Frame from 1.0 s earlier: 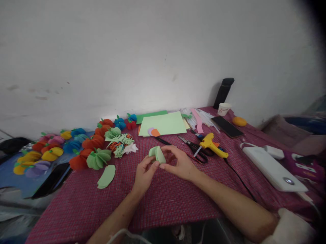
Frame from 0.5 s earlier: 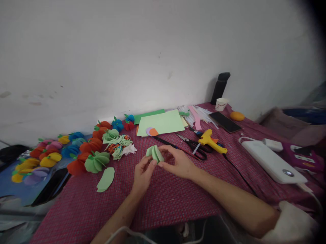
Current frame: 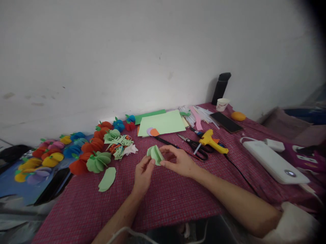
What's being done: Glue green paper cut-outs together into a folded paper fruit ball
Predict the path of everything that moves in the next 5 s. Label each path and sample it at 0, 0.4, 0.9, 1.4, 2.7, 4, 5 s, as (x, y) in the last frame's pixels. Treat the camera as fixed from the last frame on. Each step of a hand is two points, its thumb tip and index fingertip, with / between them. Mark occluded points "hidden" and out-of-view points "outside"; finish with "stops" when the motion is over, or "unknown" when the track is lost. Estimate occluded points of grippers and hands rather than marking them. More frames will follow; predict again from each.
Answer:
right hand: (162, 164)/(159, 151) (161, 166)/(158, 152) (161, 166)/(158, 152) (166, 155)/(162, 148) (160, 167)/(161, 153) (161, 162)/(162, 158) (166, 154)/(165, 156)

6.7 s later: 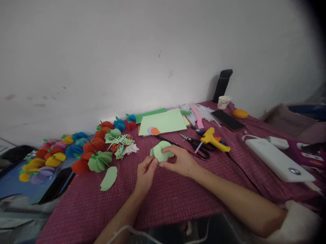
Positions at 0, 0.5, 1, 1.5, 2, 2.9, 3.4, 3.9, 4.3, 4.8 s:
left hand: (158, 160)/(162, 160) (157, 160)/(160, 156) (157, 160)/(159, 159) (156, 160)/(157, 161) (153, 158)/(156, 160) (156, 159)/(158, 160) (154, 158)/(156, 163) (154, 159)/(157, 160) (158, 160)/(158, 158) (155, 160)/(157, 164)
right hand: (161, 164)/(161, 153) (164, 160)/(162, 153) (165, 159)/(162, 155) (168, 150)/(170, 156) (167, 150)/(170, 152) (162, 161)/(162, 154) (165, 156)/(161, 156) (163, 159)/(162, 154) (162, 161)/(161, 156) (168, 152)/(166, 156)

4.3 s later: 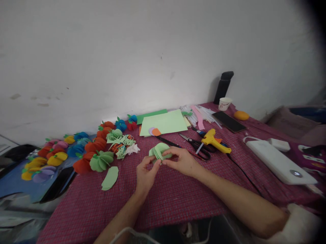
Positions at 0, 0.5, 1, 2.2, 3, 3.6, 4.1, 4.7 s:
left hand: (159, 161)/(159, 158) (157, 160)/(158, 164) (158, 162)/(160, 164) (159, 162)/(161, 160) (157, 160)/(159, 160) (154, 160)/(156, 166) stops
right hand: (164, 161)/(162, 156) (169, 153)/(167, 156) (168, 152)/(171, 158) (164, 160)/(165, 154) (169, 152)/(171, 158) (169, 150)/(170, 152) (171, 152)/(166, 152) (163, 163)/(163, 153)

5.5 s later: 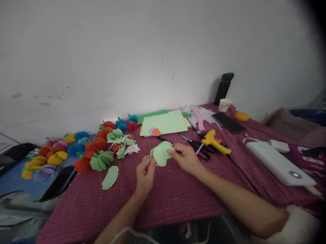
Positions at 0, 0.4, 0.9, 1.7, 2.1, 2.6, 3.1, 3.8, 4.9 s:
left hand: (154, 160)/(160, 162) (155, 160)/(158, 164) (156, 161)/(158, 162) (161, 163)/(161, 155) (159, 162)/(158, 152) (152, 168)/(160, 168) (158, 164)/(158, 159) (165, 165)/(159, 153) (165, 165)/(159, 153)
right hand: (169, 151)/(175, 158) (170, 150)/(168, 152) (171, 152)/(169, 145) (162, 165)/(164, 155) (167, 155)/(167, 160) (168, 152)/(175, 160) (170, 151)/(177, 158) (170, 154)/(173, 161) (168, 155)/(172, 162)

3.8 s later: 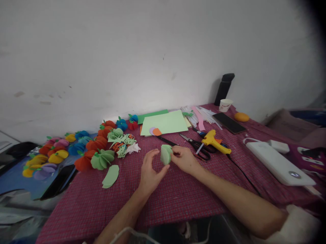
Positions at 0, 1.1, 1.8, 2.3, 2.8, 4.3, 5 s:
left hand: (165, 164)/(159, 152) (165, 165)/(160, 152) (162, 162)/(159, 153) (160, 160)/(159, 154) (159, 160)/(158, 154) (162, 162)/(158, 154) (159, 160)/(159, 155)

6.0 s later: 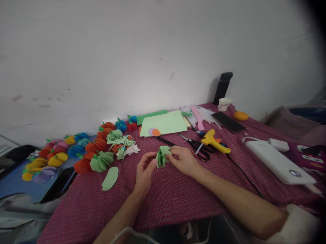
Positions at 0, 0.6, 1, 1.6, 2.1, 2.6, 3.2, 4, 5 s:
left hand: (156, 160)/(156, 155) (152, 160)/(154, 158) (157, 163)/(157, 156) (159, 164)/(158, 155) (154, 161)/(158, 156) (153, 160)/(156, 159) (153, 160)/(151, 159) (158, 162)/(155, 158) (153, 160)/(155, 159)

